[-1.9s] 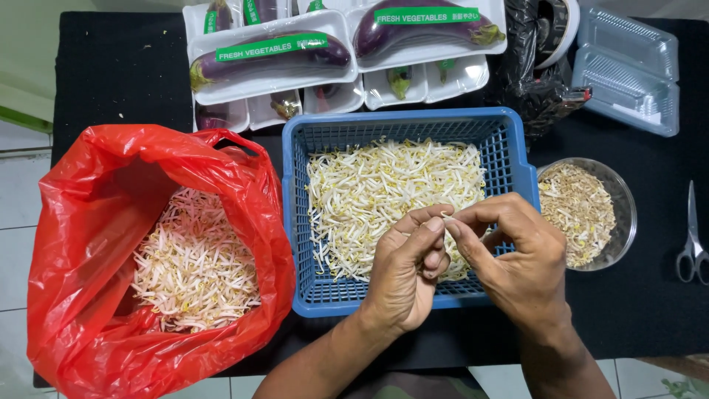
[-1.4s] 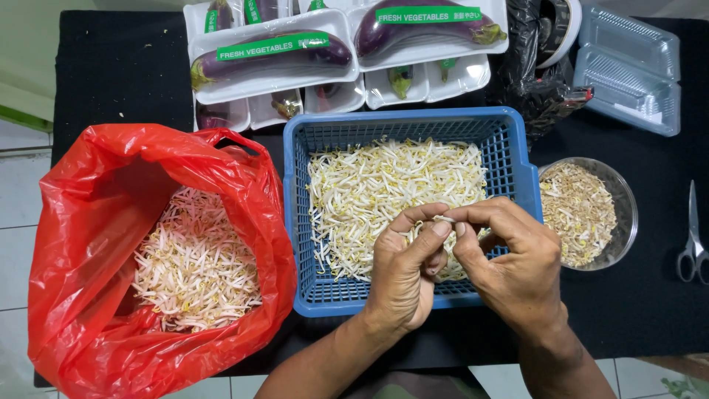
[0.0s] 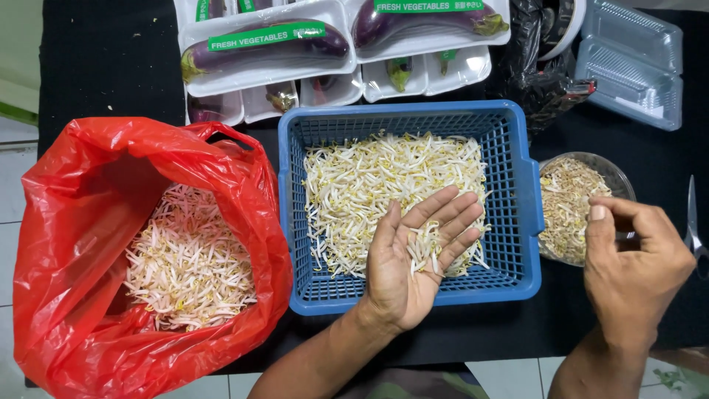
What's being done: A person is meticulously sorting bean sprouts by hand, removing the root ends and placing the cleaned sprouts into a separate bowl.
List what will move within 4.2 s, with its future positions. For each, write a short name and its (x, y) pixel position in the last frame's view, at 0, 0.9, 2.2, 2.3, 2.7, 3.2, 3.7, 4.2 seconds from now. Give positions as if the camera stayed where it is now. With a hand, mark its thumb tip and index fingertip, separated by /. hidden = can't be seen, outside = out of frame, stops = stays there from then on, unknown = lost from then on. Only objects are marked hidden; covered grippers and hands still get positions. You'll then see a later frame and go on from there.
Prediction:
left hand: (394, 201)/(457, 191) (396, 201)/(454, 185) (429, 212)/(428, 214) (432, 214)/(430, 212) (437, 215)/(436, 217) (389, 201)/(451, 194) (391, 199)/(454, 186) (421, 214)/(447, 198)
right hand: (602, 209)/(597, 196) (435, 236)/(442, 233) (441, 213)/(449, 207) (442, 209)/(450, 206) (440, 207)/(452, 211) (594, 193)/(589, 206) (456, 257)/(458, 232) (461, 233)/(465, 230)

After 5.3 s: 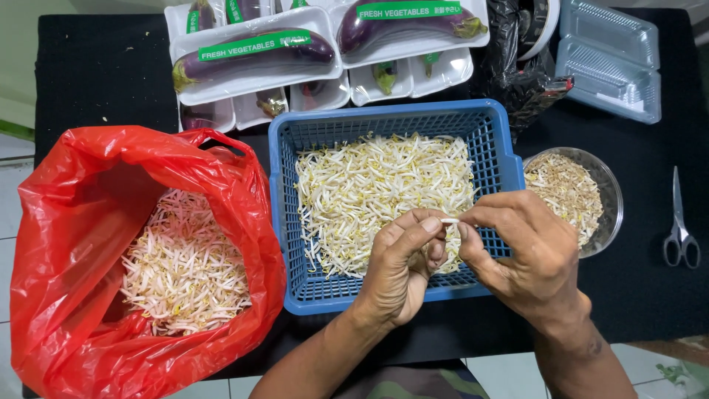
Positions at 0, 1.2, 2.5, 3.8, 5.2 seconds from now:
handful of bean sprouts: (421, 257) (410, 239) (417, 260) (428, 222) (430, 209)
left hand: (440, 225)/(442, 222) (381, 201)/(430, 190) (440, 227)/(438, 215) (393, 178)/(456, 160) (428, 184)/(454, 164)
right hand: (458, 222)/(465, 217) (495, 247)/(500, 236) (440, 217)/(447, 234) (511, 237)/(518, 223) (476, 185)/(478, 174)

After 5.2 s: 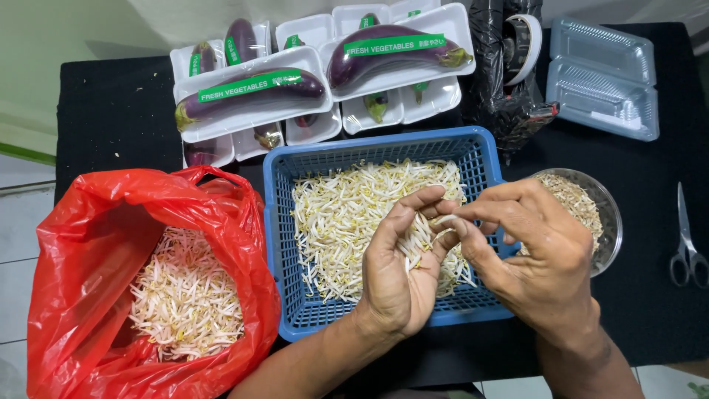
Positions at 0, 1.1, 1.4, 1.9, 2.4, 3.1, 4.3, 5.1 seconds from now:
handful of bean sprouts: (417, 239) (429, 250) (436, 254) (433, 253) (436, 255) (451, 271) (435, 257) (450, 261)
left hand: (413, 215)/(439, 195) (397, 202)/(462, 197) (407, 206)/(464, 188) (415, 207)/(466, 189) (428, 215)/(469, 207) (467, 234)/(466, 223) (420, 214)/(470, 206) (458, 227)/(464, 228)
right hand: (456, 219)/(458, 209) (555, 225)/(560, 236) (507, 247)/(506, 237) (448, 258)/(447, 225) (465, 236)/(466, 229) (477, 222)/(483, 232) (465, 255)/(469, 243) (473, 239)/(484, 218)

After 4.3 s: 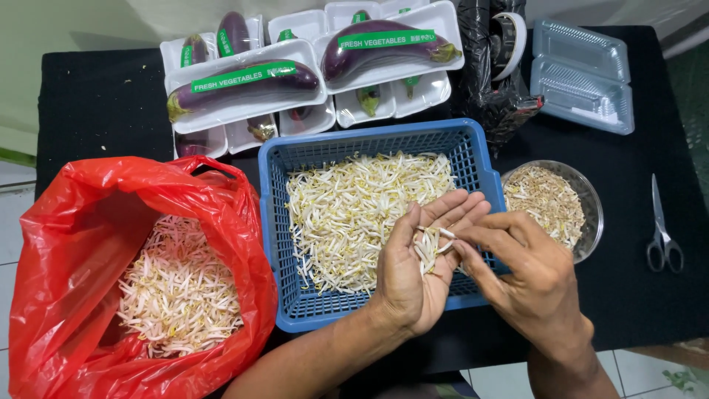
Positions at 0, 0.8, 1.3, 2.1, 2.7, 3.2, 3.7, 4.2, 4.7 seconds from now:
handful of bean sprouts: (430, 246) (445, 250) (447, 261) (432, 248) (437, 250) (434, 250) (443, 259) (431, 249) (433, 250)
left hand: (415, 204)/(463, 196) (452, 216)/(458, 217) (457, 221)/(458, 219) (402, 200)/(464, 193) (417, 206)/(469, 196) (419, 209)/(465, 198) (459, 221)/(464, 211) (408, 203)/(467, 207) (404, 199)/(468, 192)
right hand: (460, 242)/(464, 230) (469, 225)/(479, 204) (462, 214)/(470, 219) (496, 245)/(497, 229) (458, 240)/(458, 228) (460, 239)/(468, 232) (461, 209)/(467, 207) (514, 202)/(514, 211) (468, 266)/(462, 242)

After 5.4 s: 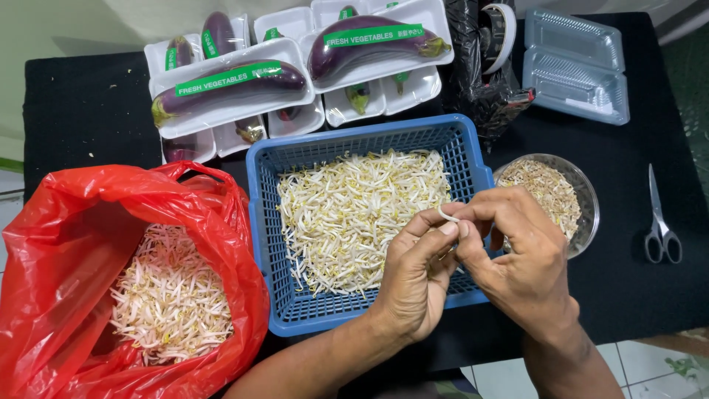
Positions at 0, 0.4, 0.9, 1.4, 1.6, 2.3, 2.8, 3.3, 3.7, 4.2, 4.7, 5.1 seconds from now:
handful of bean sprouts: (440, 257) (437, 260) (419, 246) (429, 253) (427, 251) (432, 259) (432, 260) (433, 260) (418, 245) (434, 255) stops
left hand: (453, 228)/(456, 215) (446, 221)/(449, 216) (387, 198)/(454, 187) (400, 199)/(469, 191) (399, 199)/(463, 189) (449, 228)/(457, 207) (444, 219)/(441, 216) (443, 219)/(441, 222) (387, 196)/(452, 188) (385, 199)/(471, 191) (391, 199)/(459, 186) (445, 218)/(445, 209)
right hand: (458, 221)/(458, 217) (447, 211)/(450, 214) (540, 204)/(543, 206) (446, 250)/(449, 220) (448, 244)/(451, 230) (463, 215)/(461, 201) (453, 215)/(457, 204) (456, 210)/(455, 220) (552, 201)/(550, 205) (452, 245)/(455, 228) (441, 229)/(450, 230) (455, 211)/(450, 205)

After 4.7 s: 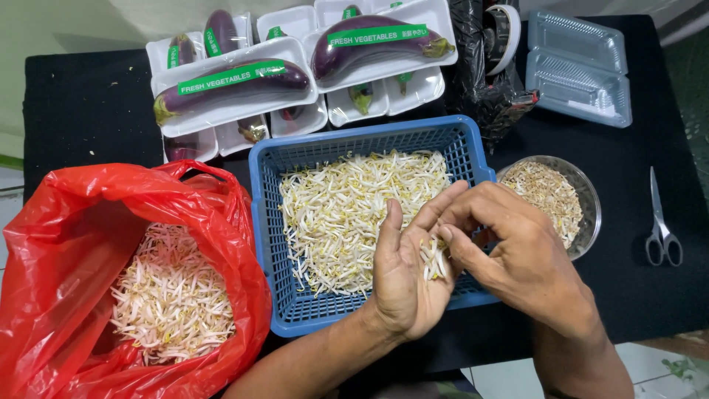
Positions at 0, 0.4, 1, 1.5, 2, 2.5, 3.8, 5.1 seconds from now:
handful of bean sprouts: (433, 257) (434, 258) (436, 262) (419, 250) (440, 262) (433, 257) (440, 270) (436, 258)
left hand: (394, 200)/(462, 187) (447, 219)/(448, 210) (446, 218)/(446, 217) (380, 196)/(451, 187) (397, 199)/(475, 197) (386, 193)/(469, 186) (469, 248)/(477, 219) (385, 193)/(472, 188)
right hand: (444, 230)/(453, 232) (459, 212)/(454, 207) (456, 214)/(458, 216) (537, 199)/(540, 210) (466, 248)/(461, 225) (540, 221)/(544, 210) (498, 231)/(493, 238) (520, 235)/(518, 224)

